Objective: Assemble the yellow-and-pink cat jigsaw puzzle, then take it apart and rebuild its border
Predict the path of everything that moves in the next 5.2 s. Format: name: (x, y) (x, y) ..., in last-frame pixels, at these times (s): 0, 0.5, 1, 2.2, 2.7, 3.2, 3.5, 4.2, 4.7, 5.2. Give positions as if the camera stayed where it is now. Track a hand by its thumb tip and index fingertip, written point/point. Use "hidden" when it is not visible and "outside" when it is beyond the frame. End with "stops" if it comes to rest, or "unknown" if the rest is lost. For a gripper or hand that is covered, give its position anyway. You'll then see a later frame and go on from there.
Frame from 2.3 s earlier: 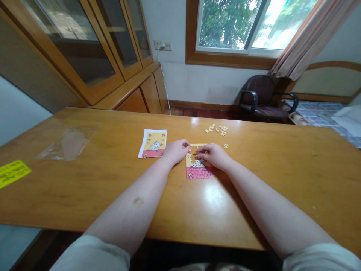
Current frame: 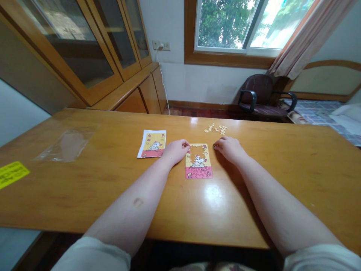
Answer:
yellow-and-white jigsaw piece: (214, 146) (208, 149) (202, 156) (201, 158) (202, 158) (202, 158) hidden hidden hidden hidden
yellow patterned jigsaw piece: (225, 145) (225, 145) (225, 145) (225, 145) (225, 145) (220, 144) (197, 158) (193, 168) (193, 163) (193, 163)
right hand: (216, 147)/(215, 147) (209, 150)/(208, 151) (203, 156)/(204, 157) (201, 154)/(206, 163) (229, 146)/(224, 147) (222, 145)/(220, 146) (201, 162)/(197, 159) (201, 171)/(193, 172) (194, 167)/(197, 166) (196, 169)/(197, 169)

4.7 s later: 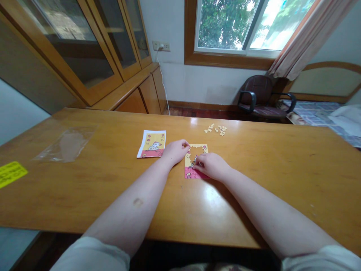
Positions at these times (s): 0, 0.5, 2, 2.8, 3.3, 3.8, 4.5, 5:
yellow jigsaw piece: (217, 129) (217, 129) (217, 129) (217, 129) (218, 139) (217, 143) (192, 162) (192, 165)
right hand: (194, 167)/(197, 167) (195, 169)/(197, 169) (196, 159)/(194, 158) (221, 131)/(220, 128) (221, 140)/(219, 140) (217, 142)/(218, 143) (194, 164)/(191, 164) (195, 167)/(197, 169)

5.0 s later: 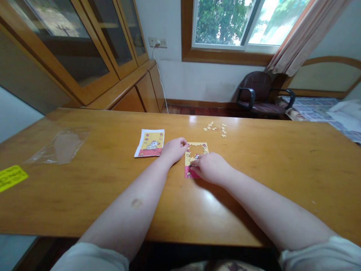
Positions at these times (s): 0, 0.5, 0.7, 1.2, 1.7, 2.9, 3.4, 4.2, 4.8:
yellow jigsaw piece: (214, 129) (214, 129) (214, 129) (214, 129) (214, 129) (207, 139) (195, 151) stops
right hand: (195, 166)/(197, 168) (192, 165)/(194, 161) (191, 165)/(193, 160) (192, 162)/(194, 158) (205, 144)/(207, 143) (209, 140)/(208, 140) (197, 151)/(195, 150) (196, 152)/(195, 153) (203, 146)/(198, 147)

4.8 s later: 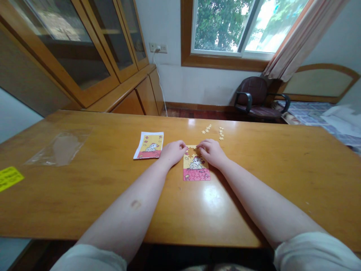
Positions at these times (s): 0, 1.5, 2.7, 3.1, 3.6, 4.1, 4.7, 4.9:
yellow jigsaw piece: hidden hidden (228, 150) (228, 150) (209, 160) (202, 165) (200, 159) (200, 158)
bunch of yellow jigsaw pieces: (208, 128) (216, 139) stops
right hand: (201, 149)/(197, 150) (220, 135)/(222, 132) (232, 152)/(228, 152) (231, 153)/(231, 153) (209, 160)/(209, 161) (205, 166)/(203, 167) (201, 167)/(201, 159) (201, 167)/(200, 159)

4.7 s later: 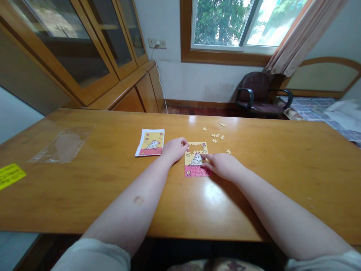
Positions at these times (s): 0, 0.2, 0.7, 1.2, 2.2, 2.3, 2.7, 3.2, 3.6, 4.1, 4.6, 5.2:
right hand: (203, 163)/(202, 156) (202, 164)/(201, 156) (202, 162)/(202, 155) (202, 161)/(202, 154) (213, 143)/(213, 140) (217, 142)/(216, 141) (212, 146)/(209, 139) (218, 143)/(216, 139) (217, 140)/(218, 137) (220, 139)/(217, 138) (222, 141)/(219, 143) (219, 143)/(219, 143)

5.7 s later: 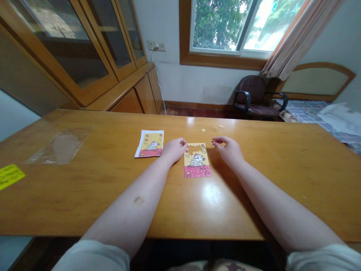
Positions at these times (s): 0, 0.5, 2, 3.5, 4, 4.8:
yellow jigsaw piece: (213, 142) (189, 148) stops
right hand: (214, 142)/(213, 140) (192, 150)/(190, 148) (191, 152)/(190, 151) (189, 150)/(188, 149) (191, 148)/(189, 149) (194, 151)/(190, 153)

